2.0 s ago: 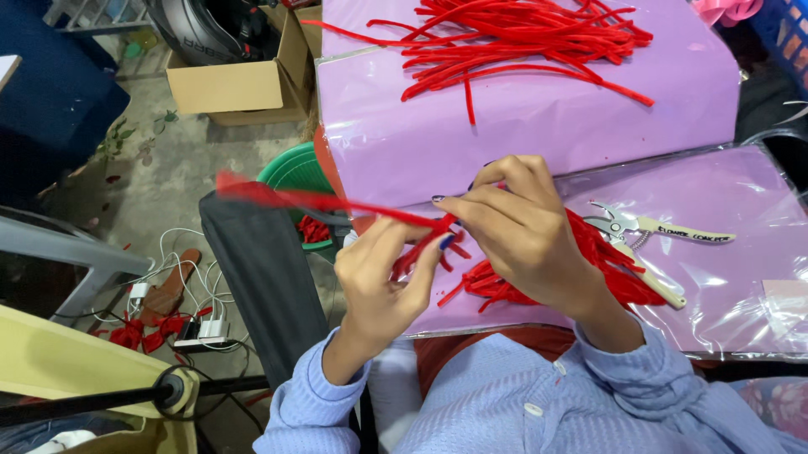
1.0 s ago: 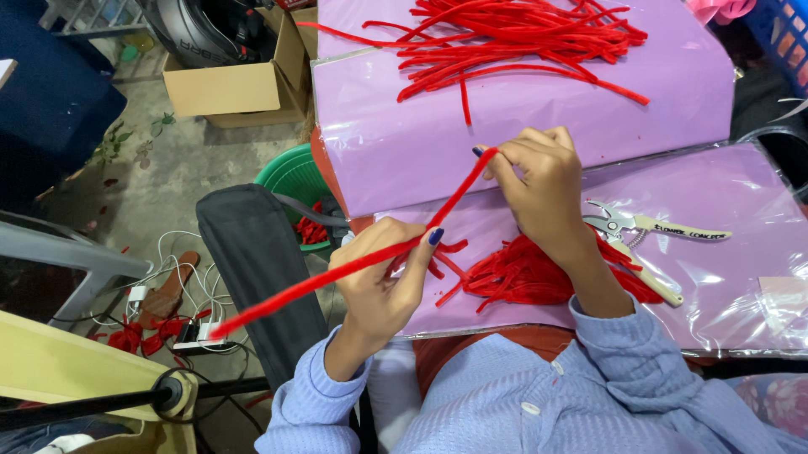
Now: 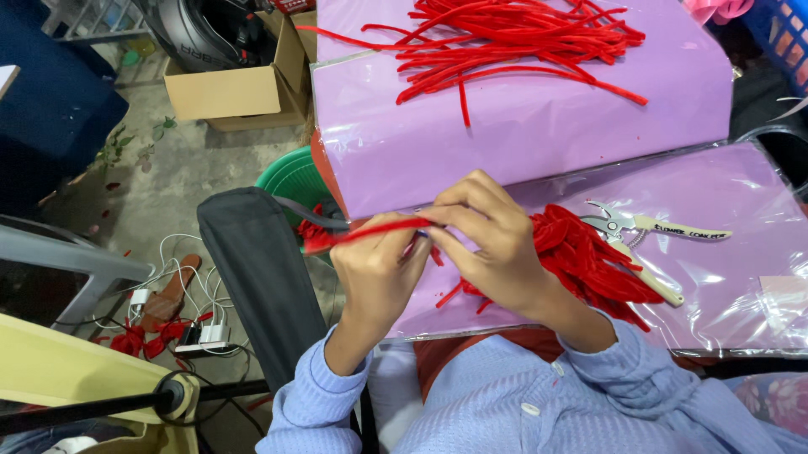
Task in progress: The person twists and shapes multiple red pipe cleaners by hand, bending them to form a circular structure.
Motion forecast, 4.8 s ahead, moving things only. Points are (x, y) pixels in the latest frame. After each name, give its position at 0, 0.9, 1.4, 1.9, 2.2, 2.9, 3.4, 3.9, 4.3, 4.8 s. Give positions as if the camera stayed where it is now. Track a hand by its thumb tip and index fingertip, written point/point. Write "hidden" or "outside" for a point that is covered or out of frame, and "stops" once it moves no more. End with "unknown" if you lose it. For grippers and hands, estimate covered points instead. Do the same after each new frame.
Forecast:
twisted red pipe cleaner bundle: (419, 232) (451, 230) (480, 243) (433, 189) (436, 201) (436, 200) (439, 197) (438, 189) (437, 199) (434, 200)
left hand: (427, 224)/(425, 230) (441, 231)/(450, 229) (473, 247)/(484, 238) (424, 203)/(440, 189) (429, 209)/(446, 210) (435, 215)/(432, 215) (430, 217)/(431, 193) (426, 203)/(429, 192) (430, 214)/(430, 200) (436, 217)/(445, 207)
right hand: (425, 221)/(420, 215) (464, 177)/(459, 191) (541, 151)/(524, 161) (490, 216)/(492, 202) (441, 222)/(453, 212) (456, 208)/(454, 212) (446, 224)/(444, 226) (453, 212)/(453, 229) (441, 223)/(450, 238) (435, 224)/(448, 243)

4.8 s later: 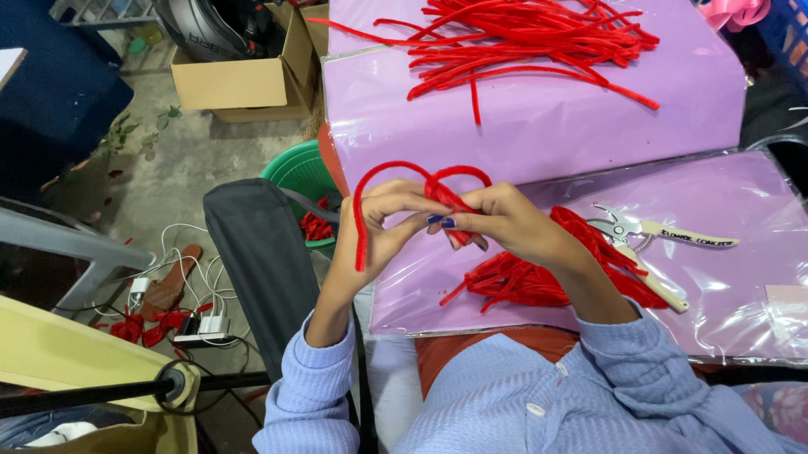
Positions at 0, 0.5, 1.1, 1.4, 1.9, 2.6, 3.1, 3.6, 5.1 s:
twisted red pipe cleaner bundle: (442, 199) (438, 206) (456, 206) (443, 255) (450, 263) (453, 273) (452, 265) (449, 268) (456, 230)
left hand: (444, 216)/(453, 206) (438, 215)/(444, 198) (360, 183)/(360, 170) (427, 241)/(430, 228) (433, 264)/(439, 243) (442, 289)/(452, 253) (440, 275)/(458, 232) (433, 273)/(455, 245) (442, 244)/(457, 231)
right hand: (442, 223)/(455, 243) (433, 215)/(454, 254) (464, 222)/(463, 247) (454, 264)/(470, 287) (455, 273)/(480, 299) (456, 285)/(479, 309) (452, 276)/(480, 304) (445, 280)/(480, 311) (443, 252)/(437, 276)

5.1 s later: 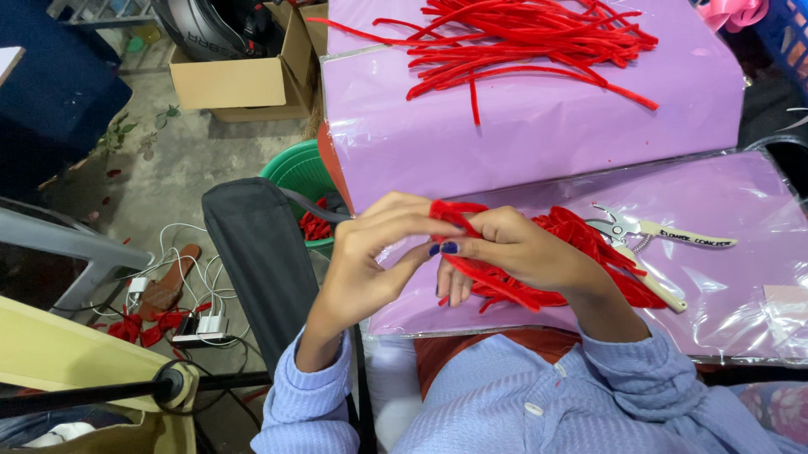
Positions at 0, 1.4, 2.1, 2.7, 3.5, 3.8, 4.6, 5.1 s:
twisted red pipe cleaner bundle: (457, 230) (428, 208) (401, 191) (394, 182) (407, 187) (422, 195) (425, 204) (418, 204)
left hand: (443, 243)/(458, 230) (425, 208)/(416, 181) (387, 191)/(366, 156) (383, 198)/(368, 145) (403, 202)/(386, 163) (418, 208)/(402, 171) (414, 214)/(419, 183) (411, 211)/(415, 185)
right hand: (443, 251)/(437, 276) (437, 246)/(419, 237) (455, 226)/(465, 224) (454, 260)/(448, 265) (460, 206)/(457, 206) (433, 218)/(438, 207) (477, 214)/(481, 179) (451, 217)/(451, 213)

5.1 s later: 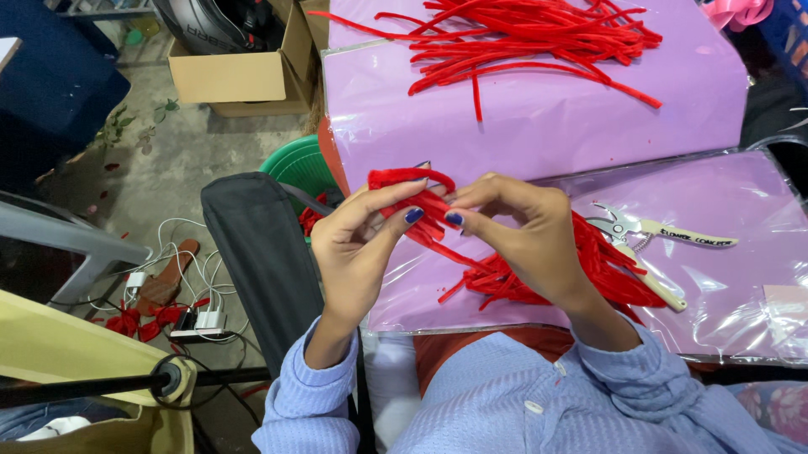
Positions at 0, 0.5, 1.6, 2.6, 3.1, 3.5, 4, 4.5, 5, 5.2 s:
twisted red pipe cleaner bundle: (420, 203) (422, 207) (406, 213) (399, 222) (438, 253) (455, 260) (451, 232) (454, 228) (456, 233) (454, 244)
left hand: (414, 209)/(417, 184) (424, 212)/(421, 187) (404, 192)/(398, 178) (406, 203)/(401, 184) (449, 241)/(468, 250) (470, 254)/(483, 249) (463, 234)/(474, 218) (434, 225)/(482, 211) (444, 235)/(487, 224) (429, 259)/(494, 250)
right hand: (453, 217)/(453, 212) (441, 230)/(446, 221) (435, 216)/(435, 230) (436, 231)/(420, 227) (444, 228)/(428, 221) (450, 214)/(443, 212) (438, 253)/(414, 261) (436, 253)/(407, 252) (435, 258)/(415, 277) (435, 262)/(447, 308)

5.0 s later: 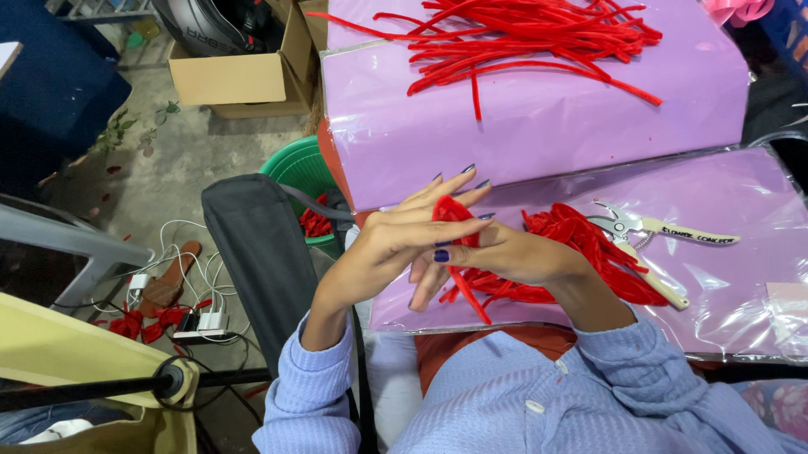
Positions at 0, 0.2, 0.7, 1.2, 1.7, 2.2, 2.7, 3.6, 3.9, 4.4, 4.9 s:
twisted red pipe cleaner bundle: (454, 232) (452, 243) (455, 234) (458, 249) (460, 263) (476, 294) (420, 239) (440, 230) (439, 239) (439, 241) (443, 234)
left hand: (443, 234)/(485, 223) (427, 257)/(492, 248) (447, 245)/(493, 244) (449, 264)/(483, 266) (465, 268)/(501, 272) (477, 296)/(528, 307) (428, 241)/(464, 222) (442, 230)/(474, 204) (435, 246)/(473, 214) (433, 245)/(475, 215) (444, 234)/(476, 201)
right hand: (434, 257)/(414, 276) (434, 261)/(446, 307) (450, 260)/(444, 268) (464, 231)/(465, 224) (474, 223)/(471, 234) (494, 259)/(489, 259) (493, 197)/(483, 212) (441, 257)/(430, 238) (446, 270)/(425, 249) (452, 264)/(437, 252) (442, 260)/(444, 279)

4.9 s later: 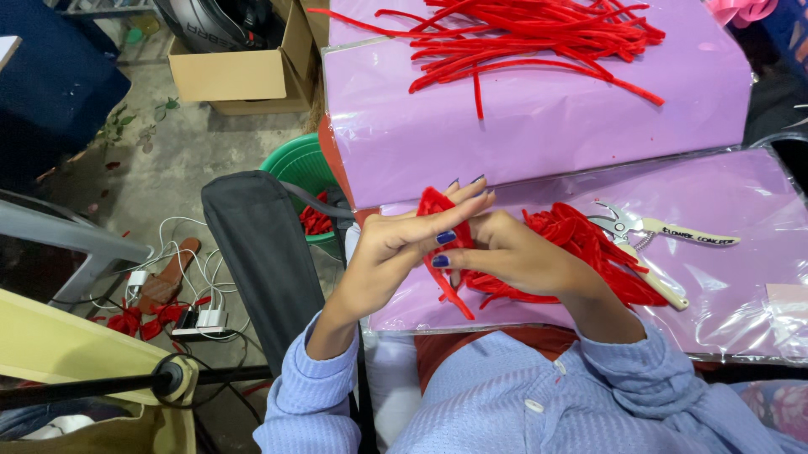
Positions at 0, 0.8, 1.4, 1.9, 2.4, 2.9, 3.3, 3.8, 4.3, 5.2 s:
twisted red pipe cleaner bundle: (444, 232) (467, 256) (506, 259) (507, 252) (519, 243) (465, 210) (461, 207) (462, 218) (471, 226) (457, 215)
left hand: (445, 233)/(478, 199) (441, 260)/(447, 275) (487, 286)/(509, 288) (491, 282)/(510, 283) (507, 292)/(530, 278) (478, 253)/(490, 238) (479, 243)/(489, 227) (487, 266)/(496, 244) (480, 272)/(493, 264) (462, 245)/(483, 237)
right hand: (443, 259)/(445, 278) (498, 260)/(505, 263) (510, 271)/(533, 264) (508, 260)/(515, 263) (517, 253)/(525, 243) (485, 217)/(486, 188) (486, 207)/(488, 189) (492, 225)/(497, 216) (488, 240)/(497, 231) (490, 210)/(493, 200)

